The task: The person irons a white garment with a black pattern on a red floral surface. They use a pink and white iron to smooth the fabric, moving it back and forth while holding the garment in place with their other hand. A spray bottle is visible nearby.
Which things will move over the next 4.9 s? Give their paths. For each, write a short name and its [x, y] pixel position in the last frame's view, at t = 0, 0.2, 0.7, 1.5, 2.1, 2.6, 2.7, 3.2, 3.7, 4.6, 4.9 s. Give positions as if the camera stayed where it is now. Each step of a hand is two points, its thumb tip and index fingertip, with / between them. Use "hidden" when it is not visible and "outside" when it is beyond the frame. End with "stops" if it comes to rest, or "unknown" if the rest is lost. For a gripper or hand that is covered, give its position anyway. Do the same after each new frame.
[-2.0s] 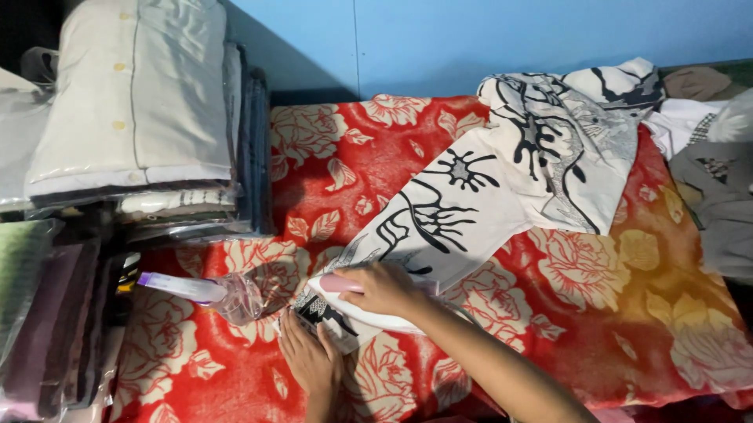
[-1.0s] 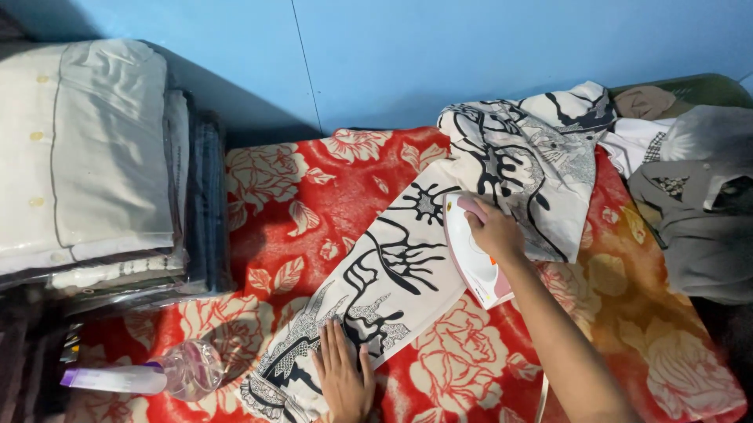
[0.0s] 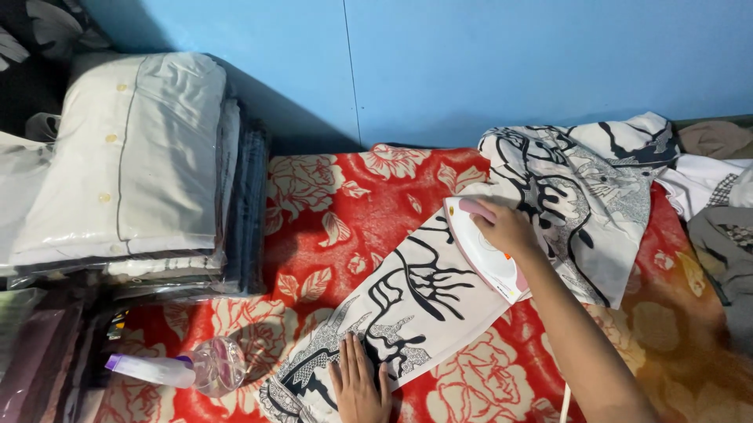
pink and white iron: [488, 248] [490, 241] [476, 259] [447, 279] [434, 292] [465, 306] [470, 326] [469, 339] [438, 339] [516, 300] [513, 306]
right hand: [473, 217]/[474, 198] [479, 206]/[482, 191] [459, 235]/[458, 213] [427, 260]/[422, 237] [410, 265]/[410, 245] [445, 279]/[449, 256] [449, 307]/[443, 283] [447, 318]/[440, 291] [412, 318]/[413, 291] [503, 269]/[506, 251] [501, 271]/[495, 255]

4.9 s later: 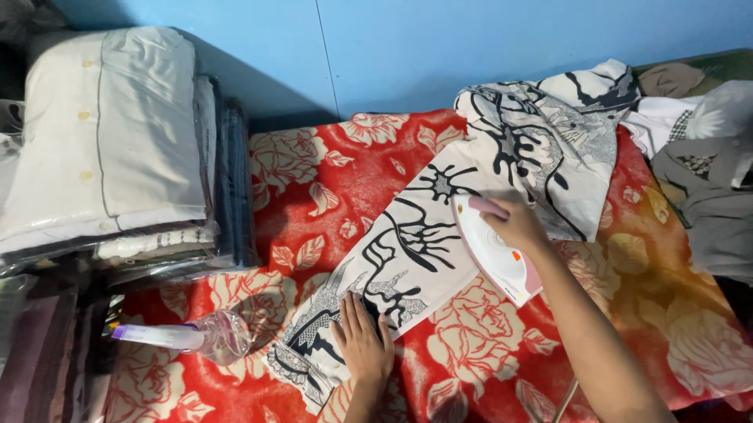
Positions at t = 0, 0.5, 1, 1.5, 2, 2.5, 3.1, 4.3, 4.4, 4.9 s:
pink and white iron: [498, 247] [472, 287] [476, 286] [476, 288] [475, 275] [475, 276] [464, 256] [432, 250] [431, 241] [505, 243]
left hand: [383, 315]/[354, 294] [478, 294]/[478, 278] [493, 296]/[479, 279] [484, 303]/[451, 282] [464, 291]/[452, 274] [480, 283]/[474, 273] [394, 296]/[358, 271] stops
right hand: [484, 215]/[477, 201] [453, 261]/[456, 240] [454, 263]/[457, 243] [453, 266]/[457, 247] [459, 243]/[464, 228] [453, 248]/[458, 232] [444, 235]/[442, 213] [404, 236]/[397, 215] [408, 216]/[409, 195] [495, 207]/[488, 193]

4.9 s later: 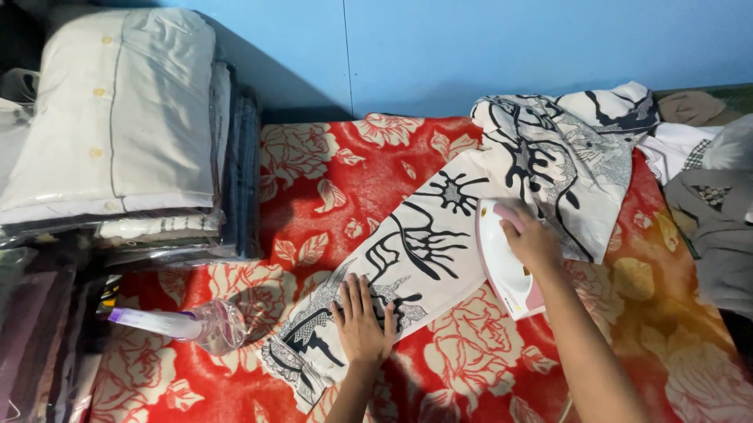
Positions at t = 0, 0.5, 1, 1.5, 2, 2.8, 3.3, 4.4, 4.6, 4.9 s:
pink and white iron: [512, 257] [496, 230] [486, 198] [487, 202] [498, 245] [510, 250] [504, 231] [514, 242] [517, 253] [514, 266]
right hand: [505, 220]/[499, 205] [484, 196]/[491, 179] [477, 162]/[485, 150] [474, 167]/[478, 161] [485, 209]/[494, 201] [505, 214]/[510, 206] [504, 212]/[521, 216] [514, 227]/[526, 219] [517, 240]/[528, 224] [515, 253]/[526, 246]

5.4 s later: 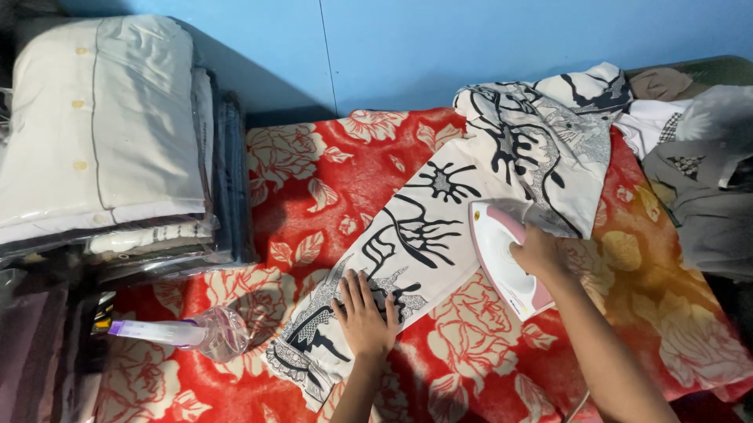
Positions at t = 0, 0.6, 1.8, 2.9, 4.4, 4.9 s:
pink and white iron: [511, 257] [499, 257] [486, 248] [451, 235] [463, 196] [458, 203]
right hand: [511, 246]/[522, 237] [500, 248]/[507, 224] [485, 239]/[493, 223] [453, 227]/[453, 216] [463, 184]/[469, 164] [456, 192]/[462, 181]

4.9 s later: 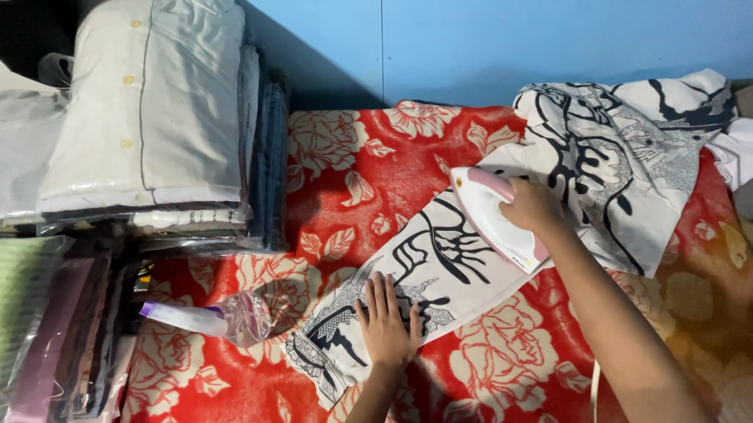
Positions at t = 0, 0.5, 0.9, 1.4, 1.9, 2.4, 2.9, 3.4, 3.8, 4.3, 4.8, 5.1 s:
pink and white iron: [501, 216] [506, 211] [493, 239] [460, 255] [481, 275] [538, 324] [551, 359] [551, 359] [551, 359] [551, 359] [526, 347] [485, 296]
white garment with black pattern: [538, 197] [538, 197] [538, 197] [538, 197] [538, 197] [538, 197] [538, 197] [540, 195] [548, 159] [588, 193] [577, 189] [574, 193]
left hand: [417, 305]/[386, 275] [416, 307]/[385, 276] [417, 307]/[386, 277] [411, 304]/[382, 273] [406, 300]/[380, 278] [407, 303]/[379, 280] [328, 340]/[273, 352] [337, 345]/[319, 353] [352, 226]/[341, 222] [402, 294]/[392, 289] [402, 299]/[397, 299] [405, 298]/[396, 294]
right hand: [501, 204]/[509, 192] [508, 198]/[515, 178] [497, 230]/[499, 216] [463, 240]/[468, 226] [477, 263]/[478, 246] [536, 319]/[540, 292] [559, 254]/[559, 257] [520, 258]/[525, 262] [673, 121]/[669, 119] [565, 275]/[563, 267] [507, 324]/[516, 299] [462, 261]/[481, 246]

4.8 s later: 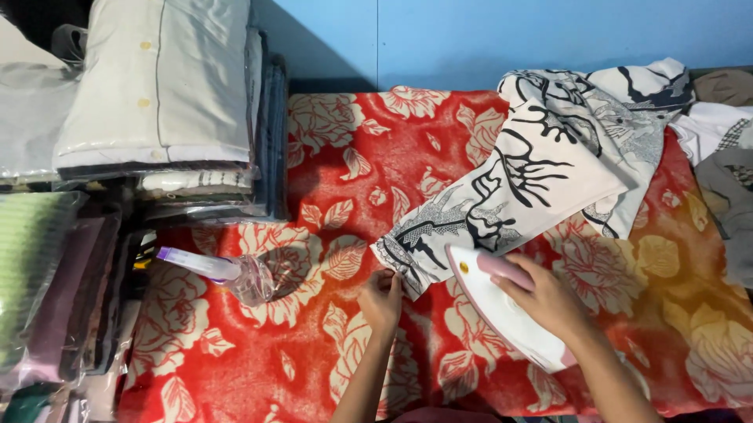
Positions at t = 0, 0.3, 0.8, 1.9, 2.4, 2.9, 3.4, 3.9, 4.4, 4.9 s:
pink and white iron: [513, 305] [476, 265] [462, 264] [458, 256] stops
left hand: [398, 274]/[393, 275] [401, 274]/[392, 271] [394, 275]/[391, 280] [469, 265]/[458, 250] [471, 262]/[451, 250] [471, 260]/[451, 251] [470, 267]/[454, 253] [470, 261]/[453, 253] [458, 267]/[450, 255] [465, 265]/[452, 252]
right hand: [497, 285]/[504, 266] [456, 233]/[472, 223] [437, 243]/[434, 221] [437, 235]/[441, 216] stops

